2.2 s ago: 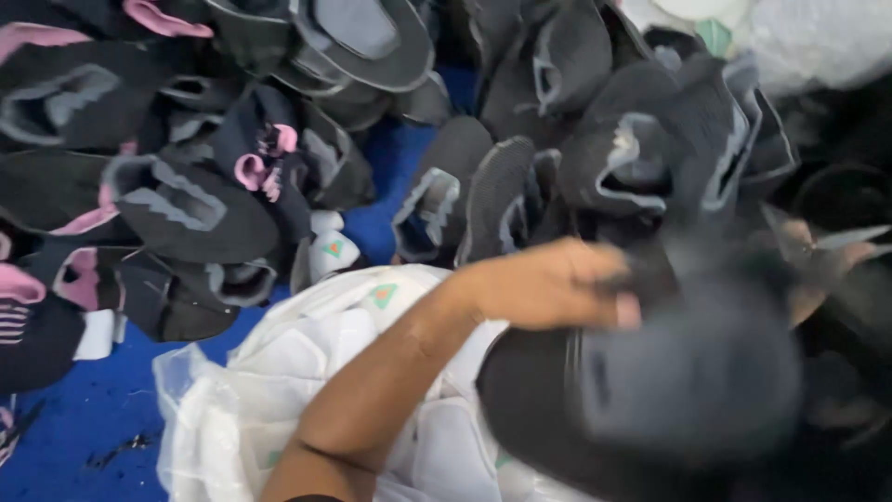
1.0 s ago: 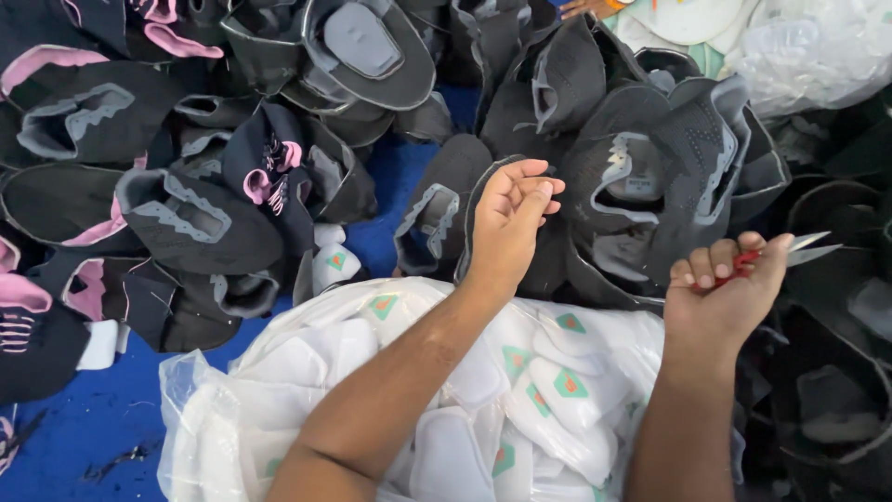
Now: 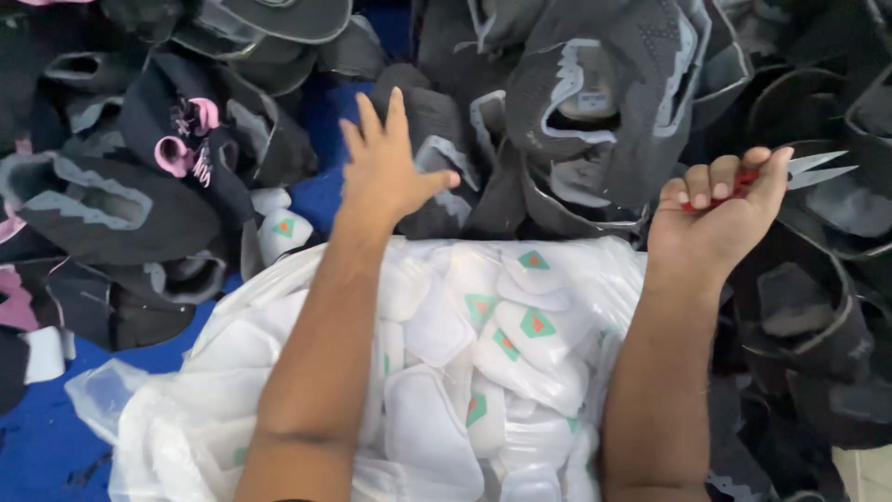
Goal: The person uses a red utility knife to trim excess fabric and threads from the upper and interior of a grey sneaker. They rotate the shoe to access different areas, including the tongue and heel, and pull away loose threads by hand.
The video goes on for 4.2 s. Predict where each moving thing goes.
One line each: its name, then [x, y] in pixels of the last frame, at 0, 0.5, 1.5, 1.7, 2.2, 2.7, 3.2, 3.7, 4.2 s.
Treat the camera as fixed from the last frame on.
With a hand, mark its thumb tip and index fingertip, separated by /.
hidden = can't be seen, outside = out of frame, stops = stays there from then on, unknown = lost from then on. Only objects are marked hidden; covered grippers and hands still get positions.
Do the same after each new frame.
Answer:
red-handled thread snips: [774, 177] [673, 147] [687, 152] [589, 158] [578, 163] [570, 173] [562, 182] [584, 176] [668, 210]
dark grey knit sneaker upper: [488, 160] [389, 51] [483, 73] [473, 71] [490, 83] [500, 105] [502, 81] [501, 90] [521, 100]
left hand: [451, 184]/[393, 80] [400, 87]/[380, 52] [450, 109]/[459, 73] [436, 103]/[450, 72] [453, 106]/[472, 76] [466, 123]/[483, 93] [492, 135]/[502, 108] [467, 125]/[483, 103] [495, 150]/[514, 130]
right hand: [794, 154]/[755, 159] [668, 134]/[624, 150] [690, 168]/[644, 166] [580, 161]/[586, 169] [562, 171]/[575, 171] [590, 173]/[578, 179] [548, 188]/[564, 193] [584, 180]/[584, 182] [595, 191]/[645, 149]

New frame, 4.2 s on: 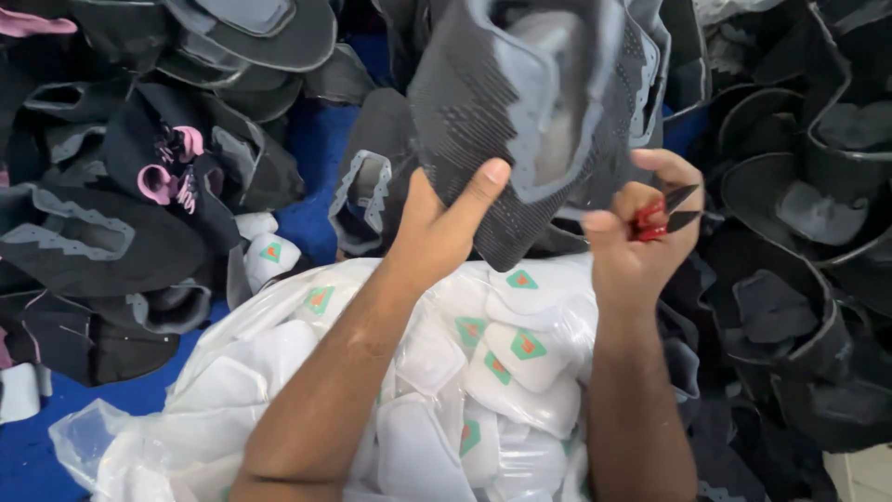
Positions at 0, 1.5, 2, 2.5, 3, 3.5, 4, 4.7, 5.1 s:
red-handled thread snips: [661, 219] [565, 190] [568, 201] [619, 170] [560, 201] [566, 202] [569, 200] [573, 203] [567, 208]
dark grey knit sneaker upper: [519, 119] [480, 170] [487, 190] [472, 179] [484, 192] [488, 191] [483, 187] [483, 191] [487, 196]
left hand: [495, 166]/[512, 147] [423, 125]/[467, 120] [440, 132]/[480, 136] [417, 127]/[463, 113] [428, 131]/[473, 121] [431, 130]/[477, 118] [422, 131]/[469, 113] [426, 132]/[473, 118] [429, 134]/[474, 123]
right hand: [591, 203]/[637, 162] [557, 198]/[559, 203] [549, 208]/[567, 206] [623, 199]/[601, 210] [545, 211]/[561, 211] [549, 212]/[568, 216] [557, 208]/[572, 213] [553, 210]/[570, 211] [549, 216]/[567, 211]

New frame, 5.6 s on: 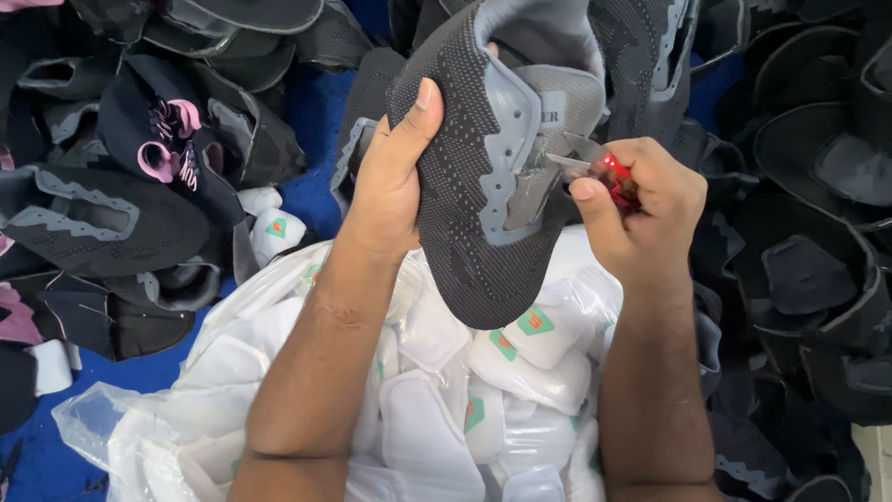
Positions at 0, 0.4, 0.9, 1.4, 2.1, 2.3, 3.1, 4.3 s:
red-handled thread snips: [598, 167] [595, 166] [592, 168] [597, 166] [594, 171] [593, 173] [562, 160] [604, 159]
left hand: [426, 85]/[479, 64] [423, 84]/[476, 70] [432, 88]/[485, 75] [431, 88]/[485, 75] [431, 91]/[482, 84] [433, 93]/[486, 81] [433, 99]/[478, 82] [408, 93]/[454, 51]
right hand: [576, 176]/[596, 169] [576, 174]/[598, 170] [570, 180]/[596, 181] [573, 176]/[599, 180] [568, 183]/[598, 178] [565, 185]/[599, 177] [571, 174]/[565, 191] [608, 178]/[592, 184]

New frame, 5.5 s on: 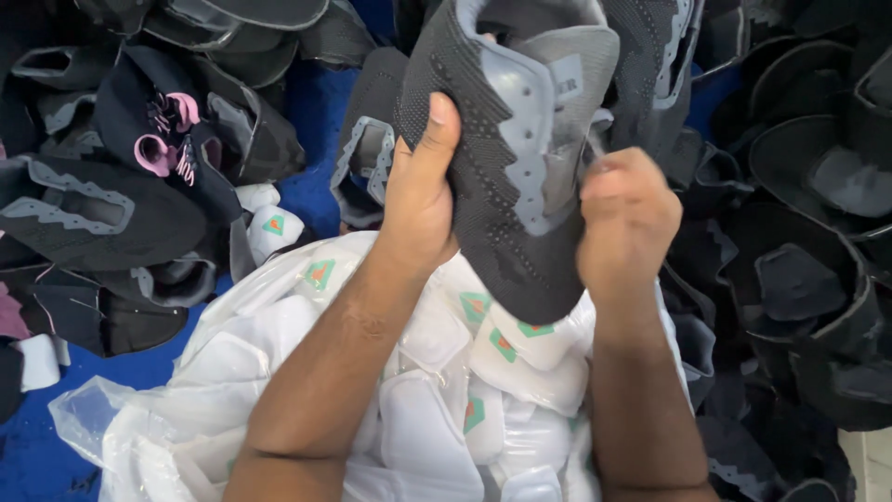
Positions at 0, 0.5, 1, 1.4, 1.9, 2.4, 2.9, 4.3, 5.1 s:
red-handled thread snips: [596, 151] [661, 146] [738, 141] [619, 160] [778, 184] [665, 161] hidden [583, 162] [573, 172]
dark grey knit sneaker upper: [509, 146] [501, 145] [519, 156] [531, 155] [657, 119] [568, 98] [479, 101] [474, 102] [502, 99]
left hand: [435, 99]/[482, 72] [421, 95]/[472, 71] [444, 106]/[494, 88] [452, 111]/[500, 76] [522, 126]/[476, 53] [473, 117]/[499, 73] [446, 96]/[448, 71] [440, 94]/[428, 61] [460, 91]/[467, 88]
right hand: [597, 179]/[596, 190] [677, 185]/[663, 186] [691, 175]/[653, 186] [640, 141]/[596, 142] [693, 164]/[719, 127] [627, 154]/[627, 145] [617, 169]/[598, 172] [576, 170]/[588, 182] [548, 172]/[580, 165]

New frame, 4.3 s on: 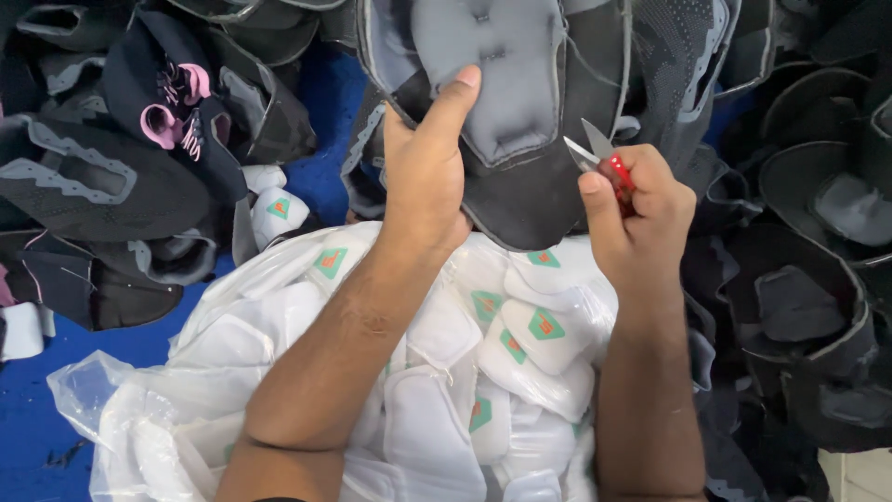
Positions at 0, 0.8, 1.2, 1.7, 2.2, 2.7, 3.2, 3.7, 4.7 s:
red-handled thread snips: [602, 160] [593, 169] [584, 168] [570, 171] [618, 171] [668, 172] [698, 149] [644, 159] [647, 157]
dark grey knit sneaker upper: [502, 91] [534, 89] [542, 96] [536, 87] [538, 95] [585, 120] [543, 109] [546, 106] [527, 106]
left hand: [470, 79]/[457, 45] [493, 77]/[497, 76] [500, 90]/[504, 85] [497, 89]/[499, 68] [494, 96]/[492, 68] [549, 135]/[560, 111] [502, 74]/[524, 61] [511, 79]/[523, 63] [486, 72]/[506, 58]
right hand: [594, 168]/[604, 181] [567, 168]/[600, 163] [574, 173]/[591, 187] [549, 180]/[579, 183] [687, 176]/[654, 180] [623, 159]/[637, 159] [688, 183]/[670, 171] [605, 162]/[652, 157] [690, 148]/[628, 179]

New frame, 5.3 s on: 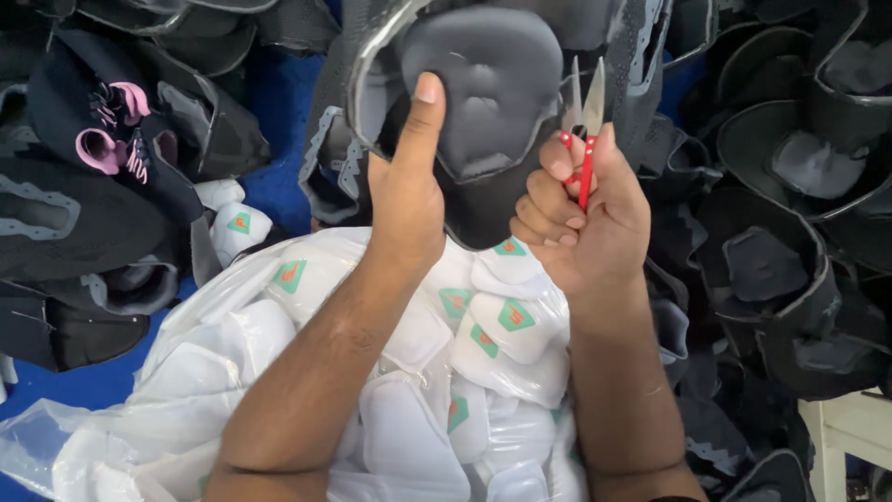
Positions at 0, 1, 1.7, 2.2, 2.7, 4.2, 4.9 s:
red-handled thread snips: [583, 134] [628, 123] [559, 132] [546, 154] [556, 138] [558, 134] [566, 133]
dark grey knit sneaker upper: [477, 100] [458, 92] [510, 106] [513, 113] [508, 110] [499, 101] [485, 109]
left hand: [427, 88]/[445, 56] [406, 89]/[424, 67] [464, 102]/[478, 118] [475, 109]/[484, 140] [475, 102]/[494, 112] [457, 90]/[481, 101] [442, 74]/[461, 66]
right hand: [607, 128]/[567, 184] [651, 122]/[596, 178] [562, 144]/[564, 171] [526, 156]/[552, 168] [543, 148]/[560, 167] [537, 142]/[563, 159] [560, 143]/[575, 167]

